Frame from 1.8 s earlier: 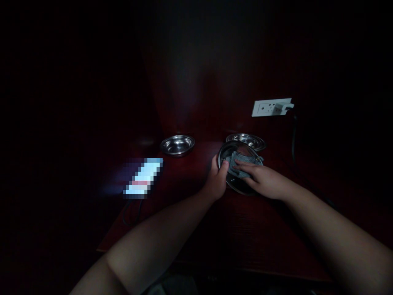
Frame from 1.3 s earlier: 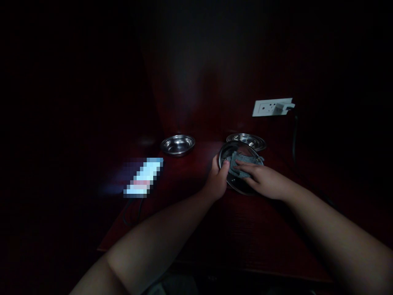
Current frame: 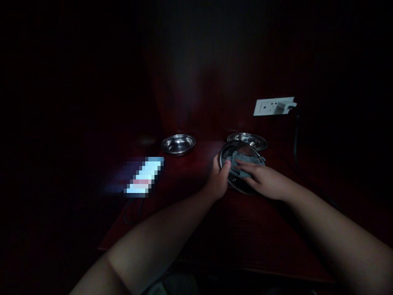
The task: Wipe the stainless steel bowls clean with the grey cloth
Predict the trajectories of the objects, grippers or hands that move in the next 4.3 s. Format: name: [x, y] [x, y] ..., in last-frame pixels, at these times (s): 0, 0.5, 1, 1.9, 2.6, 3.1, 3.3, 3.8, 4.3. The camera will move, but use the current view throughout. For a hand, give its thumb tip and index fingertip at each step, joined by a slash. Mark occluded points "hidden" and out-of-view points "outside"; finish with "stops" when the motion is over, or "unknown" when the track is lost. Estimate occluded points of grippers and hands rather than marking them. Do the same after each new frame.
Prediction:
grey cloth: [244, 165] [244, 165] [245, 165] [241, 169] [241, 173] [241, 174] [241, 175] [241, 176] [242, 179]
right hand: [244, 178]/[232, 168] [243, 178]/[231, 169] [244, 178]/[231, 168] [243, 181]/[226, 174] [241, 183]/[230, 182] [240, 183]/[235, 186] [240, 183]/[236, 186] [239, 182]/[237, 186] [240, 178]/[244, 185]

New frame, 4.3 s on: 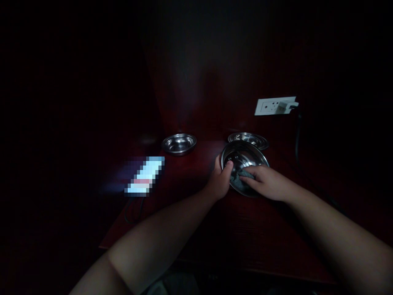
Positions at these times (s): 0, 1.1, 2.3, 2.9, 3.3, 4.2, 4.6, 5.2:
deep stainless steel bowl: [245, 168] [246, 169] [246, 169] [242, 167] [244, 171] [238, 160] [234, 158] [225, 153]
grey cloth: [243, 179] [242, 177] [241, 178] [240, 180] [247, 164] [232, 165] [234, 173] [236, 169]
left hand: [230, 161]/[227, 153] [231, 162]/[229, 154] [229, 161]/[228, 155] [224, 159]/[223, 152] [228, 162]/[226, 153] [220, 156]/[217, 148] [219, 155]/[215, 147] [216, 153]/[208, 143]
right hand: [241, 178]/[245, 185] [240, 177]/[239, 182] [239, 176]/[238, 180] [226, 164]/[222, 169] [252, 146]/[248, 149] [231, 172]/[232, 176] [228, 182]/[234, 182] [241, 182]/[230, 171]

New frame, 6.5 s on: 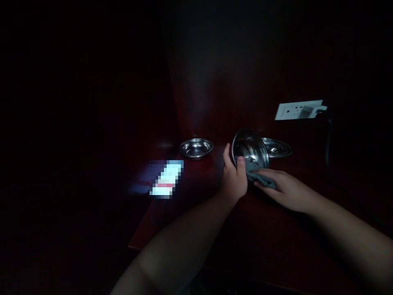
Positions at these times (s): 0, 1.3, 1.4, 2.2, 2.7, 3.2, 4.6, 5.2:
deep stainless steel bowl: [250, 154] [251, 155] [251, 154] [251, 155] [272, 158] [267, 161] [265, 156] [272, 162]
grey cloth: [257, 175] [258, 174] [259, 174] [258, 172] [271, 164] [335, 139] [263, 175] [261, 172]
left hand: [241, 157]/[229, 145] [239, 155]/[229, 144] [239, 155]/[228, 144] [239, 155]/[229, 145] [257, 164]/[245, 146] [254, 164]/[243, 147] [248, 161]/[239, 144] [256, 165]/[245, 147]
right hand: [256, 184]/[253, 185] [258, 187]/[251, 180] [258, 189]/[250, 179] [260, 184]/[248, 177] [279, 158]/[259, 155] [352, 136]/[343, 125] [261, 187]/[247, 168] [260, 186]/[247, 162]

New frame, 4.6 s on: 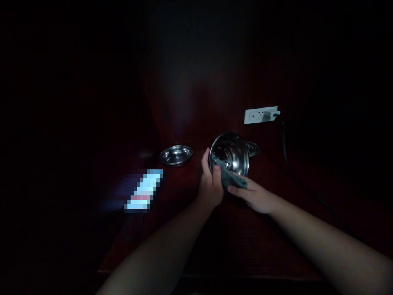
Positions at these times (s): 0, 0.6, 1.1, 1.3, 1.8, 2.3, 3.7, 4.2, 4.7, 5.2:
deep stainless steel bowl: [230, 159] [236, 164] [237, 166] [236, 165] [228, 154] [228, 152] [229, 153] [224, 156] stops
grey cloth: [230, 176] [229, 174] [235, 158] [237, 160] [230, 164] [233, 172] [233, 173] [230, 176] stops
left hand: [216, 165]/[208, 150] [223, 168]/[214, 152] [229, 171]/[217, 152] [229, 171]/[215, 151] [224, 168]/[206, 148] [227, 169]/[207, 148] [227, 170]/[207, 149] [221, 166]/[203, 150] [215, 163]/[201, 151] [217, 163]/[204, 151]
right hand: [228, 188]/[217, 171] [229, 187]/[217, 166] [240, 177]/[228, 155] [239, 177]/[230, 157] [236, 181]/[223, 167] [232, 178]/[229, 185] [232, 178]/[232, 184] [228, 185]/[230, 186] [234, 186]/[223, 184] [235, 186]/[226, 185]

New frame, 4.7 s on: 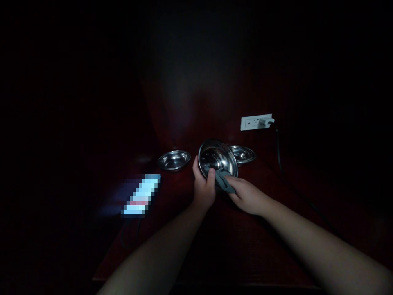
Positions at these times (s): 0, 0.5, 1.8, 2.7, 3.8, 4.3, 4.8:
deep stainless steel bowl: [218, 165] [220, 165] [221, 167] [217, 168] [223, 169] stops
left hand: [211, 169]/[197, 157] [213, 169]/[201, 157] [213, 170]/[202, 158] [206, 166]/[197, 160] [211, 170]/[204, 160] stops
right hand: [229, 192]/[219, 190] [230, 191]/[222, 191] [227, 194]/[211, 178] [231, 192]/[213, 182] [230, 191]/[219, 191] [226, 192]/[212, 182] [225, 193]/[210, 181]

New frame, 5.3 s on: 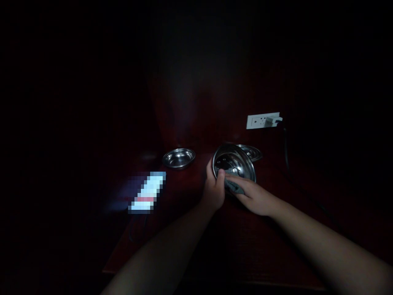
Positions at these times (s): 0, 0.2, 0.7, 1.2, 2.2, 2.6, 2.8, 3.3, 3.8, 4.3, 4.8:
deep stainless steel bowl: [234, 169] [235, 169] [237, 170] [239, 173] [237, 175] [231, 170] [227, 167] [226, 166] stops
grey cloth: [233, 185] [233, 185] [234, 181] [235, 178] [236, 171] [236, 174] [234, 180] [233, 181] [232, 181] [232, 180] [232, 186]
left hand: [221, 169]/[214, 158] [222, 169]/[215, 158] [225, 171]/[218, 158] [226, 172]/[220, 159] [225, 172]/[220, 159] [220, 169]/[213, 158] [217, 167]/[209, 156] [215, 166]/[207, 156] [211, 164]/[205, 156] [208, 163]/[202, 157] [211, 164]/[205, 156]
right hand: [233, 191]/[219, 177] [234, 191]/[219, 176] [235, 190]/[221, 174] [239, 190]/[222, 173] [241, 183]/[229, 167] [245, 187]/[226, 175] [243, 190]/[224, 179] [237, 193]/[224, 184] [238, 191]/[222, 181] [234, 198]/[221, 179] [233, 190]/[222, 182]

